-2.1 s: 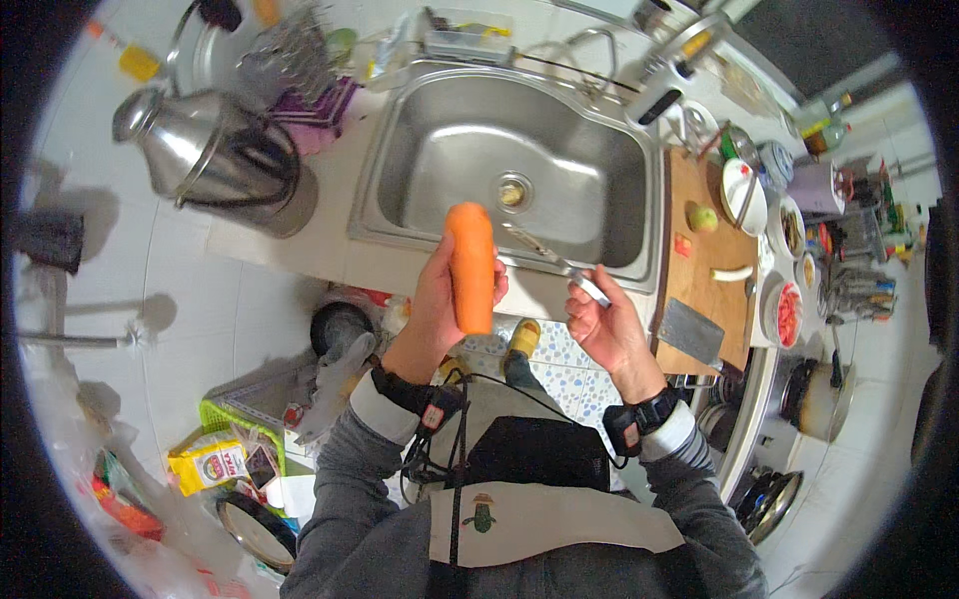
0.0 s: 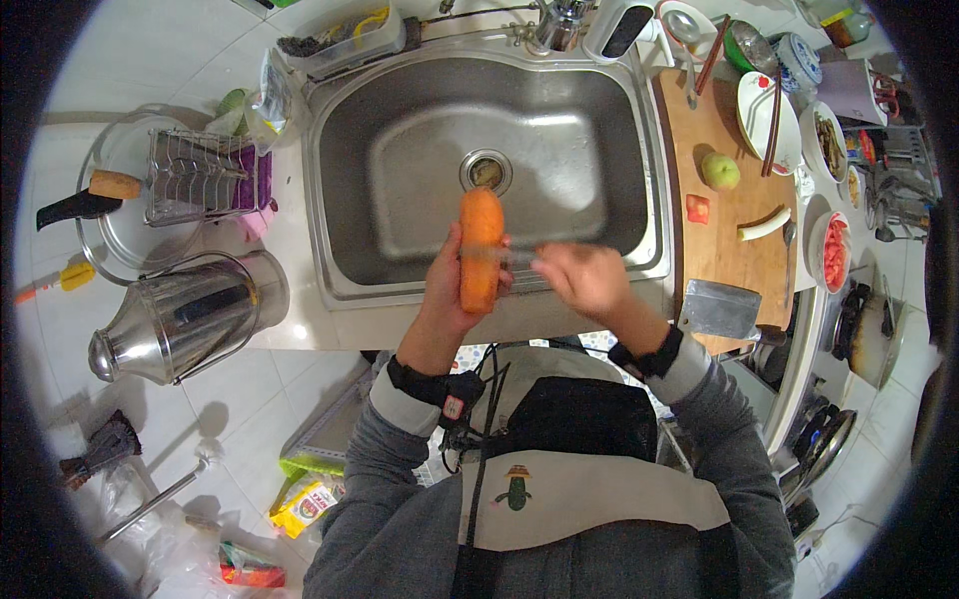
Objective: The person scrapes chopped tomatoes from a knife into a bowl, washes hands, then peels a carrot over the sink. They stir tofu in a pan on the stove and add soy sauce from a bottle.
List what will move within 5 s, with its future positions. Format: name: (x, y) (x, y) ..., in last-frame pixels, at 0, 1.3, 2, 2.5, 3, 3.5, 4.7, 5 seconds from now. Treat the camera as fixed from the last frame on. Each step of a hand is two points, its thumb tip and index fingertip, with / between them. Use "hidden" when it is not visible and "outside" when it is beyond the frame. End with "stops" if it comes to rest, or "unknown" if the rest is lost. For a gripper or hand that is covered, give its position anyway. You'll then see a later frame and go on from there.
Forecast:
metal vegetable peeler: (517, 256) (559, 223) (528, 267) (561, 201) (550, 223) (514, 286) (506, 297) (504, 243)
right hand: (540, 265)/(548, 255) (568, 242)/(581, 239) (556, 281)/(563, 263) (565, 213)/(577, 215) (557, 241)/(569, 237) (541, 301)/(547, 284) (538, 305)/(539, 289) (540, 251)/(546, 241)

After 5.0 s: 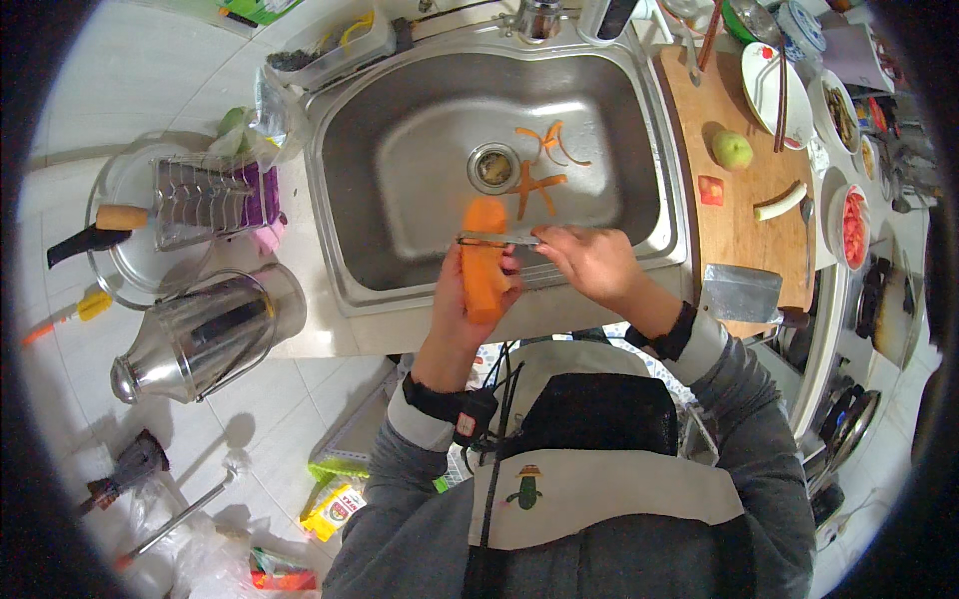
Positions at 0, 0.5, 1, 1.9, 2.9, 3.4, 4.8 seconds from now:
large orange carrot: (482, 261) (495, 261) (496, 265) (496, 251) (462, 249) (476, 235) (521, 250)
metal vegetable peeler: (514, 240) (545, 234) (575, 193) (573, 199) (571, 185) (568, 198) (584, 187)
left hand: (457, 234)/(500, 231) (464, 237)/(506, 237) (467, 241)/(512, 244) (471, 226)/(507, 224) (436, 228)/(467, 226) (447, 216)/(495, 208) (489, 229)/(531, 235)
right hand: (551, 245)/(557, 235) (569, 253)/(577, 242) (587, 211)/(596, 208) (571, 212)/(579, 210) (586, 207)/(600, 201) (586, 216)/(597, 208) (584, 200)/(600, 201)

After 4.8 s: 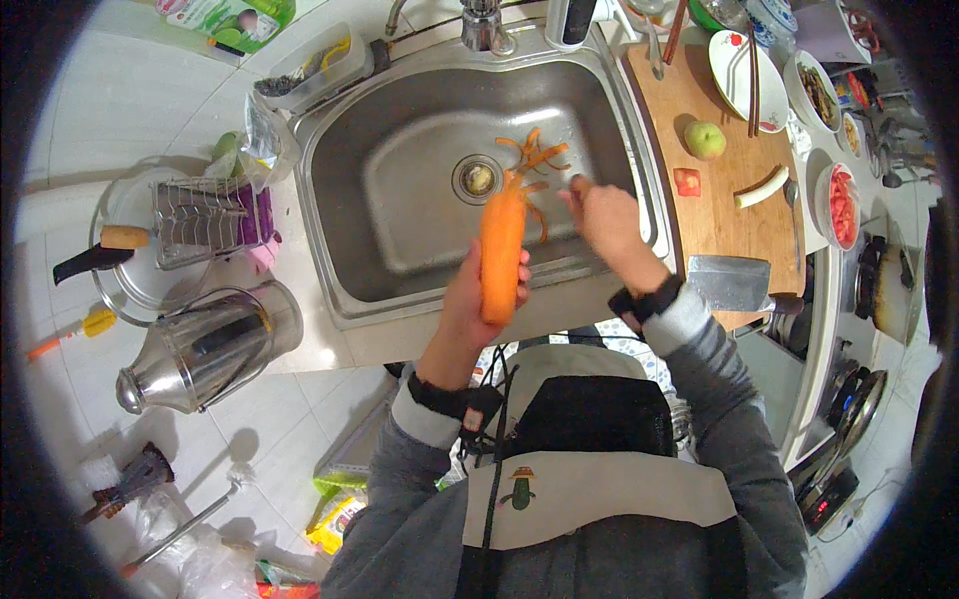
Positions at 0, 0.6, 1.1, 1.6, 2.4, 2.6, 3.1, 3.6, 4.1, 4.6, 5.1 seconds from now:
large orange carrot: (502, 255) (485, 242) (482, 181) (382, 213) (407, 242) (440, 201) (489, 209) (506, 242) (509, 259) (524, 269) (515, 269)
metal vegetable peeler: (560, 190) (521, 281) (518, 186) (556, 204) (556, 221) (562, 210) (548, 221) (536, 279) (573, 179) (577, 181) (540, 243)
left hand: (469, 236)/(511, 240) (455, 225)/(500, 231) (479, 226)/(486, 217) (411, 229)/(409, 207) (409, 236)/(406, 227) (435, 218)/(429, 201) (457, 197)/(501, 199) (468, 236)/(514, 234) (481, 255)/(524, 253) (490, 259)/(533, 258) (496, 264)/(498, 242)
right hand: (561, 202)/(578, 202) (543, 290)/(556, 280) (535, 196)/(548, 195) (569, 217)/(579, 219) (569, 237)/(576, 235) (569, 227)/(573, 227) (569, 246)/(573, 233) (563, 290)/(572, 270) (582, 194)/(595, 198) (581, 194)/(594, 193) (563, 247)/(576, 236)

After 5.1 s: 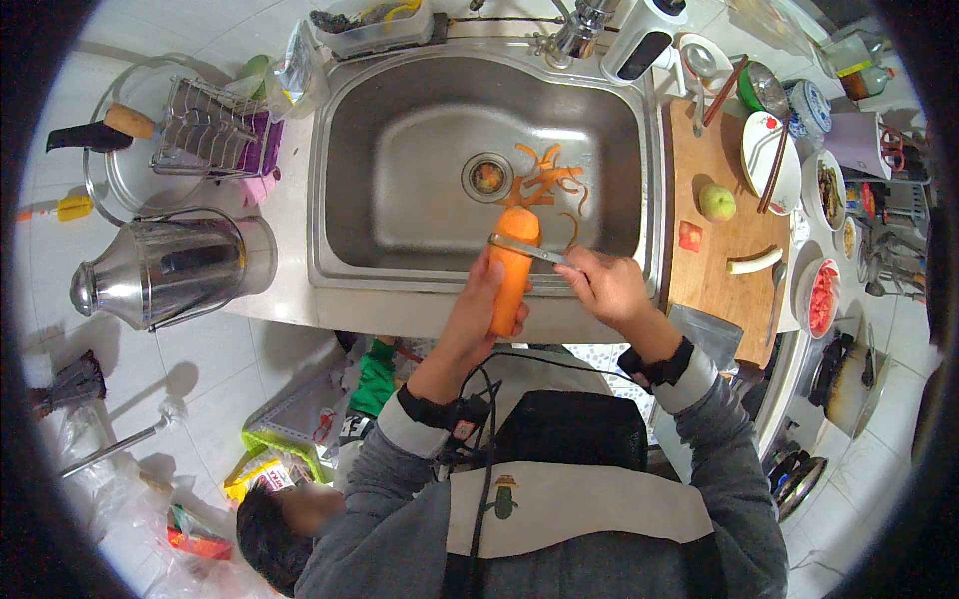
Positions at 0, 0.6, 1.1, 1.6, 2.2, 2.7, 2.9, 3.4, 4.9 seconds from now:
large orange carrot: (511, 271) (506, 275) (490, 219) (493, 204) (482, 174) (543, 138) (530, 116) (582, 133) (496, 207)
metal vegetable peeler: (541, 253) (584, 207) (619, 129) (636, 81) (570, 157) (593, 144) (586, 133) hidden (674, 88)
left hand: (496, 261)/(500, 241) (497, 269)/(490, 245) (483, 225)/(488, 203) (488, 205)/(495, 188) (484, 176)/(476, 158) (545, 121)/(537, 108) (523, 92)/(521, 87) (558, 103)/(546, 80) (498, 216)/(498, 205)
right hand: (563, 263)/(576, 256) (581, 223)/(595, 224) (642, 127)/(655, 118) (656, 92)/(667, 95) (578, 146)/(573, 153) (597, 165)/(598, 173) (581, 146)/(578, 141) (636, 155)/(625, 150) (652, 116)/(660, 104)

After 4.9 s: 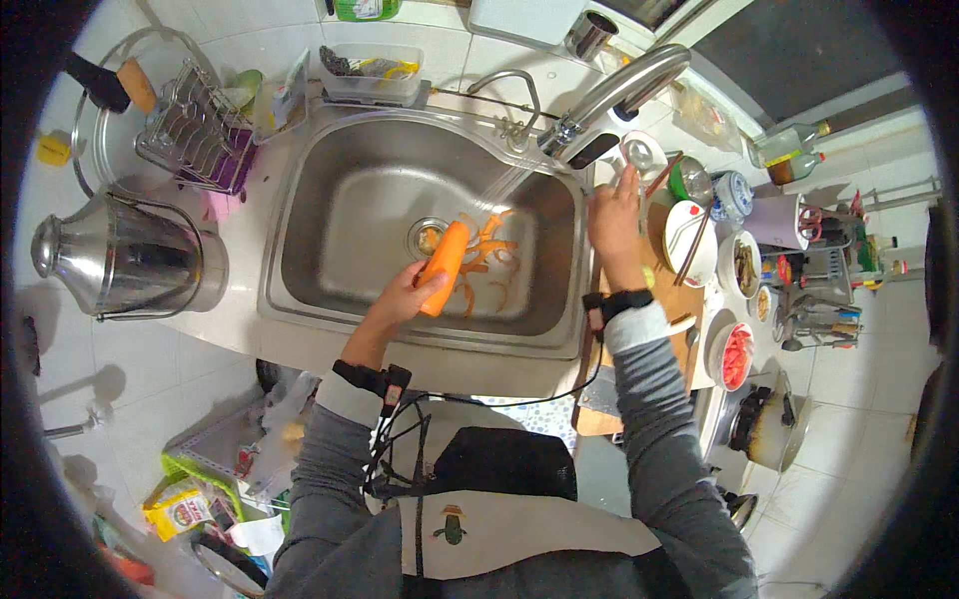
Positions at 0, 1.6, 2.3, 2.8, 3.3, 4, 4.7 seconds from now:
large orange carrot: (444, 268) (426, 307) (423, 302) (424, 312) (424, 317) (433, 318) (422, 326)
metal vegetable peeler: (613, 178) (506, 277) (512, 279) (521, 271) (512, 277) (484, 288) (511, 292)
left hand: (446, 276)/(444, 266) (431, 316)/(431, 304) (403, 288)/(432, 296) (415, 297)/(434, 299) (406, 296)/(434, 304) (427, 305)/(437, 302) (425, 325)/(423, 306)
right hand: (590, 201)/(598, 192) (515, 289)/(524, 289) (514, 298)/(523, 301) (522, 279)/(534, 284) (508, 292)/(519, 297) (497, 310)/(504, 316) (508, 301)/(521, 308)

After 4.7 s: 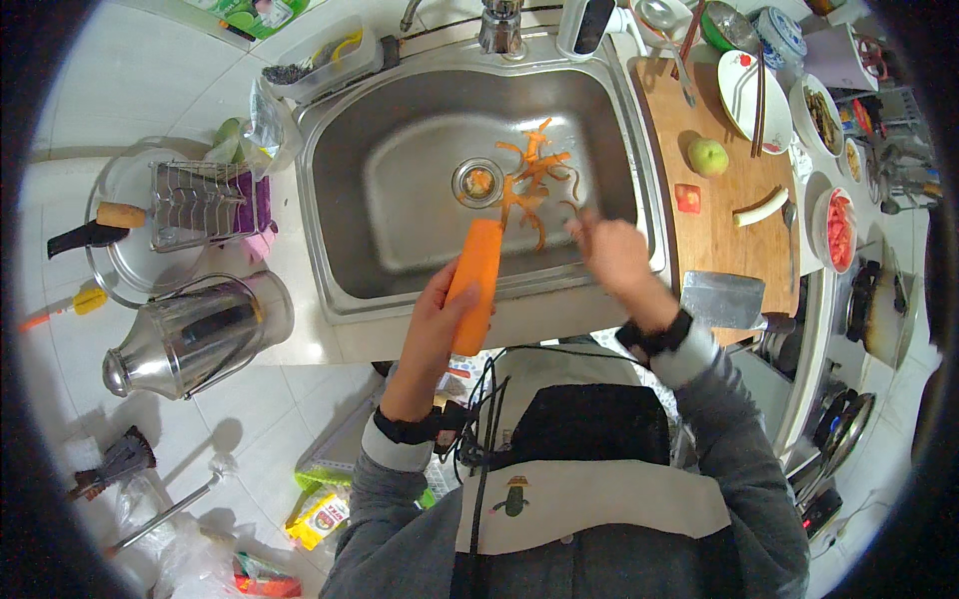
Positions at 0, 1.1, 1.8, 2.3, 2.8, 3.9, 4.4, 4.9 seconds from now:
metal vegetable peeler: (568, 214) (589, 264) (540, 246) (527, 245) (562, 203) (573, 245) (566, 232) (527, 248)
left hand: (473, 287)/(473, 264) (442, 261)/(479, 257) (493, 277)/(491, 258) (467, 271)/(481, 263) (448, 262)/(486, 262) (491, 273)/(498, 258) (477, 285)/(494, 267) (456, 267)/(493, 265)
right hand: (567, 227)/(586, 229) (601, 284)/(613, 289) (564, 270)/(582, 263) (548, 272)/(564, 270) (576, 240)/(585, 236) (585, 276)/(596, 274) (576, 244)/(591, 248) (548, 271)/(562, 262)

